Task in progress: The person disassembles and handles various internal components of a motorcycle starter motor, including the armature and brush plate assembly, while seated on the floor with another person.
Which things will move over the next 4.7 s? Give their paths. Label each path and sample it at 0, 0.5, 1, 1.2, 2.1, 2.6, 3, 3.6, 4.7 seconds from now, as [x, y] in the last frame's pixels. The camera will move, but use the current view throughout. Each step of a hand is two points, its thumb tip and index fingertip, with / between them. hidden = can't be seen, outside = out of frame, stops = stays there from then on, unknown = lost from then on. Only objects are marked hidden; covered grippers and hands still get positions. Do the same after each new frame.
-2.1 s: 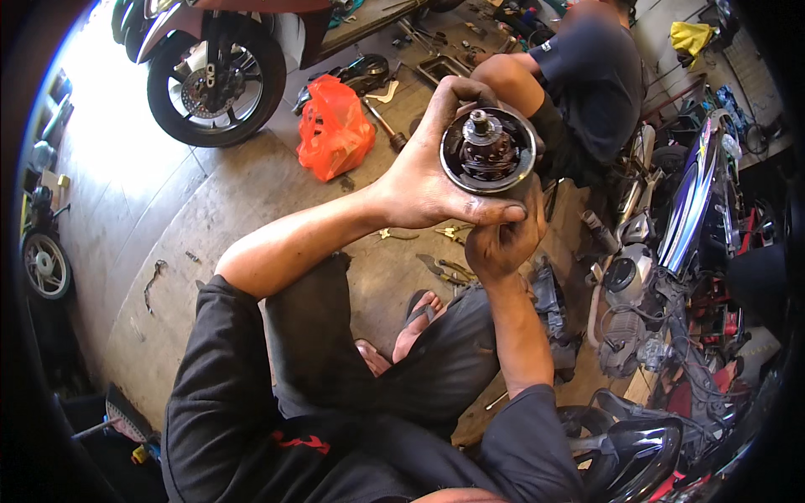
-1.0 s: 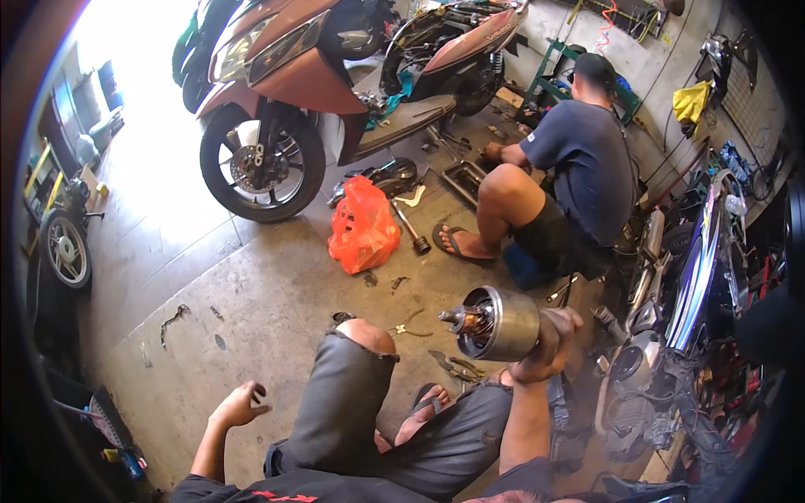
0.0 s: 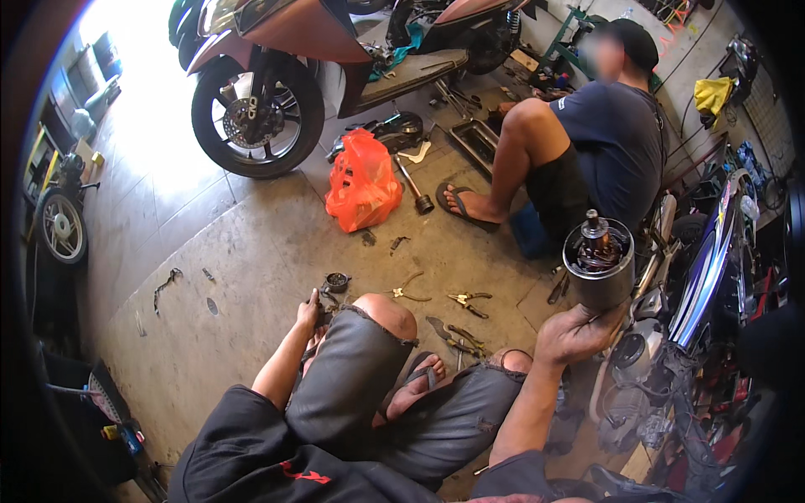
cylindrical starter motor housing with armature: [599, 262] [620, 264] [617, 262] [619, 243] [580, 231] [582, 228] [621, 235] [481, 345] [403, 348]
starter motor end cap with brush plate: [336, 283] [340, 284] [383, 218] [420, 207] [448, 292] [445, 291] [447, 286] [458, 277] [459, 264]
left hand: [317, 289]/[321, 305] [342, 285]/[328, 288] [368, 217]/[377, 217] [399, 214]/[400, 198] [421, 303]/[424, 270] [416, 295]/[425, 267] [405, 272]/[427, 264] [400, 276]/[426, 252] [405, 265]/[411, 234]
right hand: [594, 293]/[621, 281] [612, 297]/[631, 283] [614, 294]/[627, 273] [610, 276]/[614, 256] [586, 269]/[605, 245] [586, 265]/[605, 241] [613, 265]/[613, 252] [477, 338]/[478, 336] [433, 339]/[439, 331]

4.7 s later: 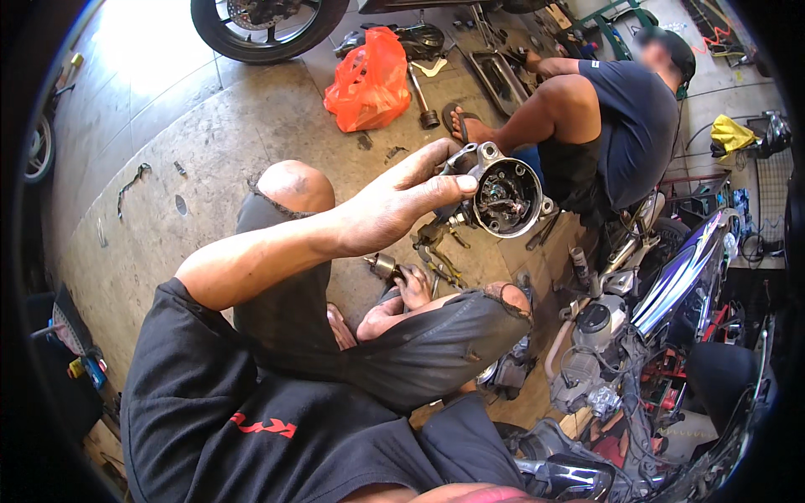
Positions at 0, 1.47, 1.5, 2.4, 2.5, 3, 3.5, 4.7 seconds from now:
cylindrical starter motor housing with armature: [384, 265] hidden hidden hidden hidden [400, 270] stops
left hand: [471, 186]/[461, 151] [474, 239]/[457, 182] [477, 238]/[457, 183] [479, 228]/[453, 186] [480, 229]/[454, 185] [476, 208]/[459, 173] [473, 214]/[458, 176] [472, 228]/[459, 183]
right hand: [418, 261]/[425, 253] [526, 214]/[541, 193] [526, 215]/[541, 193] [519, 209]/[527, 180] [521, 210]/[528, 181] [535, 207]/[548, 196] [523, 210]/[529, 186] [515, 242]/[515, 228]

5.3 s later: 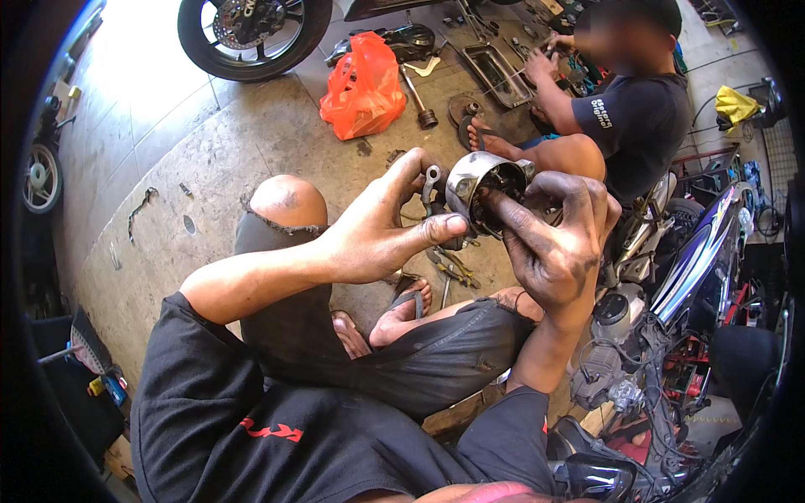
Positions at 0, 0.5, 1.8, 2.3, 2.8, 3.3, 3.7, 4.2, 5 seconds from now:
left hand: [461, 228]/[444, 184] [461, 225]/[442, 185] [455, 220]/[443, 168] [458, 220]/[441, 182] [455, 214]/[434, 177] [455, 216]/[437, 181] [455, 216]/[437, 180] [453, 215]/[435, 175] [450, 211]/[433, 165]
right hand: [508, 227]/[497, 199] [512, 233]/[508, 202] [526, 218]/[503, 189] [523, 221]/[497, 196] [522, 218]/[498, 186] [517, 219]/[496, 188] [514, 221]/[493, 189] [528, 213]/[513, 181] [514, 206]/[525, 177]

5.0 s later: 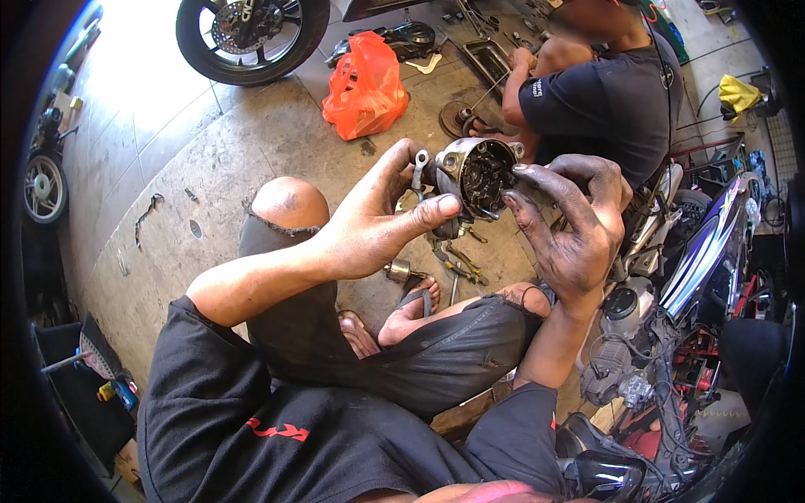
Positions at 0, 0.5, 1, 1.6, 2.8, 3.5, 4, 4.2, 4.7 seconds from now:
starter motor end cap with brush plate: [481, 177] [484, 178] [482, 179] [480, 181] [479, 193] [480, 195] [473, 198] [465, 207] [458, 211]
right hand: [517, 201]/[527, 171] [518, 208]/[534, 183] [515, 216]/[533, 199] [507, 205]/[511, 173] [509, 199]/[514, 173] [509, 201]/[513, 175] [529, 200]/[505, 179] [522, 209]/[501, 189] [508, 229]/[475, 211]

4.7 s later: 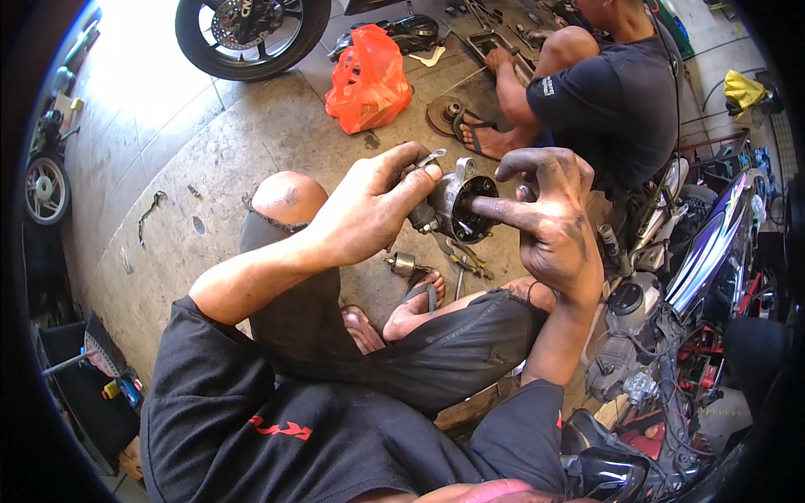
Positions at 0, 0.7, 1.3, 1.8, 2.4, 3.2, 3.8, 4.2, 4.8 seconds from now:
starter motor end cap with brush plate: [463, 205] [464, 205] [460, 203] [461, 204] [459, 199] [459, 194] stops
left hand: [435, 171]/[421, 162] [434, 175]/[421, 163] [431, 172]/[422, 158] [433, 176]/[421, 161] [431, 172]/[416, 158] [430, 168]/[418, 152] stops
right hand: [515, 223]/[480, 204] [512, 221]/[484, 204] [504, 219]/[477, 202] [504, 220]/[479, 200] [508, 215]/[475, 199] [505, 208]/[480, 188] [502, 207]/[482, 186] [505, 204]/[486, 182] [489, 212]/[488, 189]

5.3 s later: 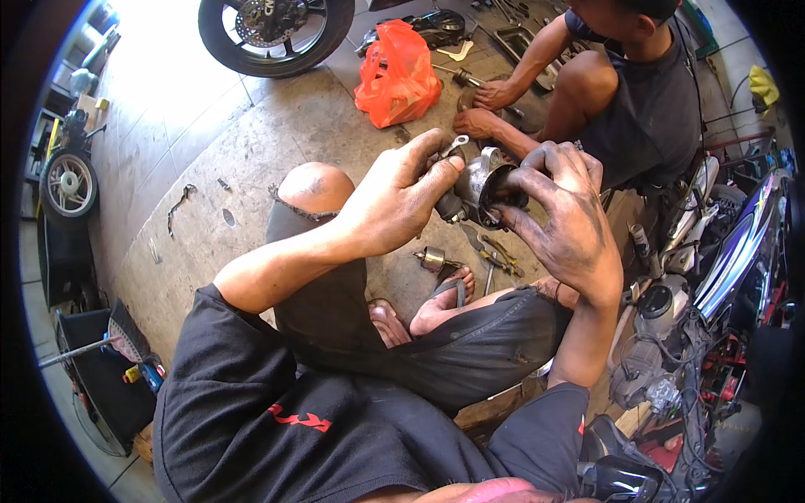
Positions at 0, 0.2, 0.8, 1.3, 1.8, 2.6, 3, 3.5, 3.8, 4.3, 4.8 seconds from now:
left hand: [459, 165]/[452, 154] [458, 165]/[452, 151] [453, 159]/[449, 147] [459, 166]/[450, 157] [452, 166]/[454, 153] [446, 171]/[443, 133] [445, 162]/[454, 143] [445, 157]/[455, 152] [444, 159]/[452, 153] [439, 168]/[448, 138] [442, 156]/[452, 150]
right hand: [510, 214]/[514, 184] [508, 213]/[514, 184] [515, 206]/[515, 180] [512, 223]/[512, 194] [527, 202]/[528, 180] [549, 193]/[557, 172] [526, 200]/[538, 173] [523, 195]/[528, 170] [515, 203]/[518, 182] [562, 199]/[572, 173] [536, 192]/[535, 173]

